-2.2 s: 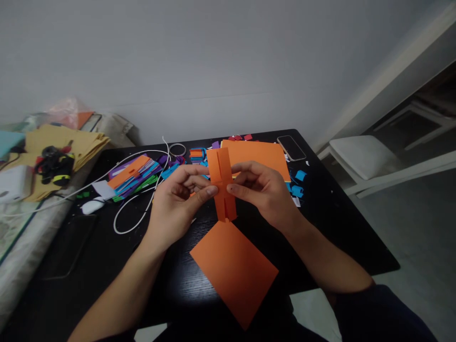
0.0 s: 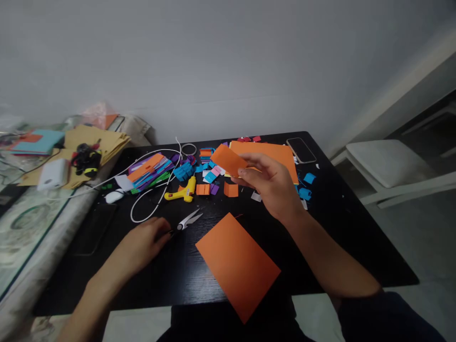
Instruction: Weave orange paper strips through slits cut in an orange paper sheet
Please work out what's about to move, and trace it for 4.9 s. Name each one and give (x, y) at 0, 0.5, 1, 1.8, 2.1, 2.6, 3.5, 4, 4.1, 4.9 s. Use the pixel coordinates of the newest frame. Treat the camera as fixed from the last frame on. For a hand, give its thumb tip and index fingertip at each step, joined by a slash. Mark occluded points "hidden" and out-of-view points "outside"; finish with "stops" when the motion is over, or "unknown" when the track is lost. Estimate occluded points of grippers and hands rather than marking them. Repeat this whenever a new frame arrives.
folded orange paper strip: (230, 161) (238, 148) (260, 134) (243, 145) (243, 147) (244, 148) (245, 146) (243, 151) (239, 163) (259, 142)
black-handled scissors: (181, 226) (184, 221) (212, 164) (219, 174) (220, 177) (221, 177) (224, 171) (198, 154) (194, 153) (220, 168)
small orange paper offcut: hidden hidden hidden hidden hidden hidden (224, 181) (236, 242) stops
left hand: (170, 233)/(171, 234) (170, 238)/(167, 235) (204, 195)/(194, 188) (205, 187)/(203, 182) (203, 189)/(204, 183) (207, 190)/(206, 191) (213, 191)/(203, 198) (210, 179)/(204, 181) (208, 177)/(205, 179) (214, 190)/(203, 189)
right hand: (238, 169)/(239, 157) (248, 160)/(249, 151) (264, 144)/(267, 138) (258, 159)/(266, 152) (256, 161)/(265, 153) (258, 160)/(266, 152) (256, 158)/(264, 147) (245, 165)/(251, 158) (245, 166)/(249, 161) (262, 149)/(266, 140)

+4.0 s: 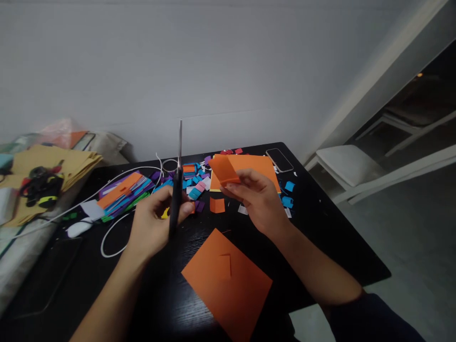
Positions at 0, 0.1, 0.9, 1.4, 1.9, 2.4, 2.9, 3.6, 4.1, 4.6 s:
folded orange paper strip: (224, 171) (221, 183) (239, 161) (226, 166) (225, 173) (224, 181) (223, 179) (225, 181) (240, 186) (230, 184)
black-handled scissors: (178, 176) (174, 176) (203, 186) (207, 194) (207, 196) (205, 199) (206, 199) (208, 198) (202, 212) (200, 181)
small orange paper offcut: hidden hidden hidden hidden hidden hidden hidden hidden (214, 191) (199, 266)
left hand: (192, 201)/(187, 203) (190, 200)/(187, 201) (198, 211)/(185, 211) (197, 212)/(188, 212) (193, 212)/(191, 210) (197, 210)/(192, 212) (198, 212)/(192, 215) (201, 211)/(194, 216) (200, 210)/(194, 217) (199, 208)/(185, 215)
right hand: (227, 185)/(232, 177) (227, 186)/(231, 180) (242, 168)/(246, 158) (235, 172)/(240, 164) (237, 178)/(244, 167) (238, 183)/(246, 173) (239, 184)/(246, 172) (241, 181)/(245, 171) (240, 180)/(246, 169) (233, 183)/(234, 172)

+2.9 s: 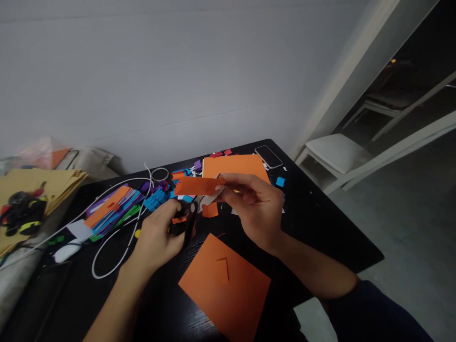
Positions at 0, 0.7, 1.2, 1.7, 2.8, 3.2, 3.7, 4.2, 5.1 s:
folded orange paper strip: (200, 186) (203, 189) (220, 191) (211, 190) (222, 186) (222, 187) (221, 186) (222, 187) (212, 183)
black-handled scissors: (195, 206) (196, 204) (192, 220) (186, 188) (199, 205) (199, 202) (198, 202) (199, 201) (182, 192)
small orange paper offcut: hidden hidden (201, 197) (191, 280) stops
left hand: (187, 220)/(180, 224) (190, 219)/(183, 225) (189, 218)/(183, 226) (187, 216)/(173, 225) (183, 229)/(175, 232) (180, 229)/(174, 234) (179, 227)/(174, 233) (179, 226)/(175, 234) (181, 220)/(170, 228)
right hand: (218, 190)/(223, 177) (220, 186)/(222, 175) (219, 185)/(223, 174) (213, 189)/(214, 177) (222, 180)/(223, 167) (222, 179)/(223, 168) (222, 179)/(223, 167) (222, 178)/(222, 167) (215, 188)/(220, 187)

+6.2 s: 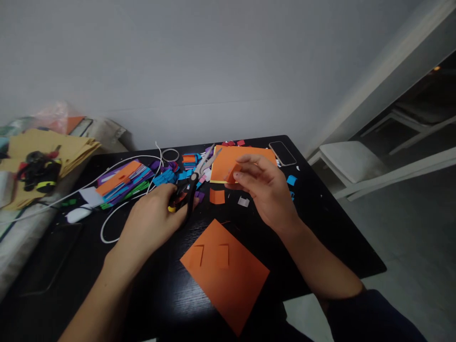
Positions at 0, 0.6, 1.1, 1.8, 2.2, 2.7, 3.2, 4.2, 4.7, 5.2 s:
folded orange paper strip: (234, 176) (243, 219) (217, 227) (220, 232) (218, 228) stops
black-handled scissors: (194, 178) (167, 233) stops
left hand: (193, 199)/(177, 206) (154, 254)/(150, 243) (216, 231)/(211, 229) (220, 232)/(213, 241) (217, 231)/(214, 238) (217, 232)/(215, 238) (219, 235)/(218, 226) stops
right hand: (234, 173)/(238, 162) (241, 219)/(242, 211) (220, 230)/(223, 221) (220, 232)/(222, 229) (219, 229)/(221, 228) (220, 229)/(222, 228) (220, 237)/(221, 225) stops

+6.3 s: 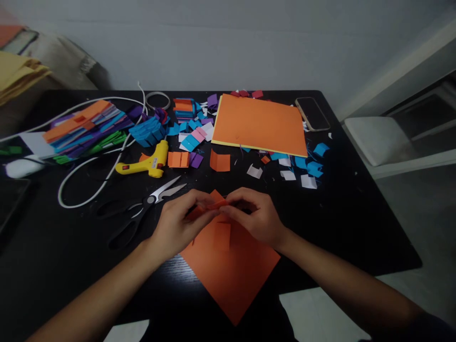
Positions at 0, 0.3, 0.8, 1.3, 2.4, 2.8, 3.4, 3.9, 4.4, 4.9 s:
left hand: (216, 209)/(212, 203) (217, 206)/(217, 198) (218, 205)/(219, 197) (218, 206)/(218, 197) (218, 202)/(215, 198) (219, 202)/(219, 202) (219, 206)/(218, 202) (219, 209)/(218, 200) stops

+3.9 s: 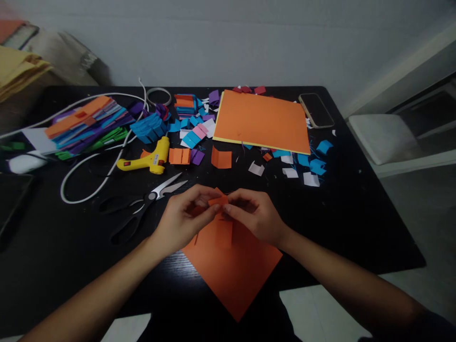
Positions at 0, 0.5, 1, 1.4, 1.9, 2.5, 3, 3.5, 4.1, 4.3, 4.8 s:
left hand: (220, 206)/(219, 197) (218, 203)/(219, 193) (219, 204)/(219, 194) (220, 205)/(217, 210) (220, 206)/(220, 211) (217, 204)/(216, 209) stops

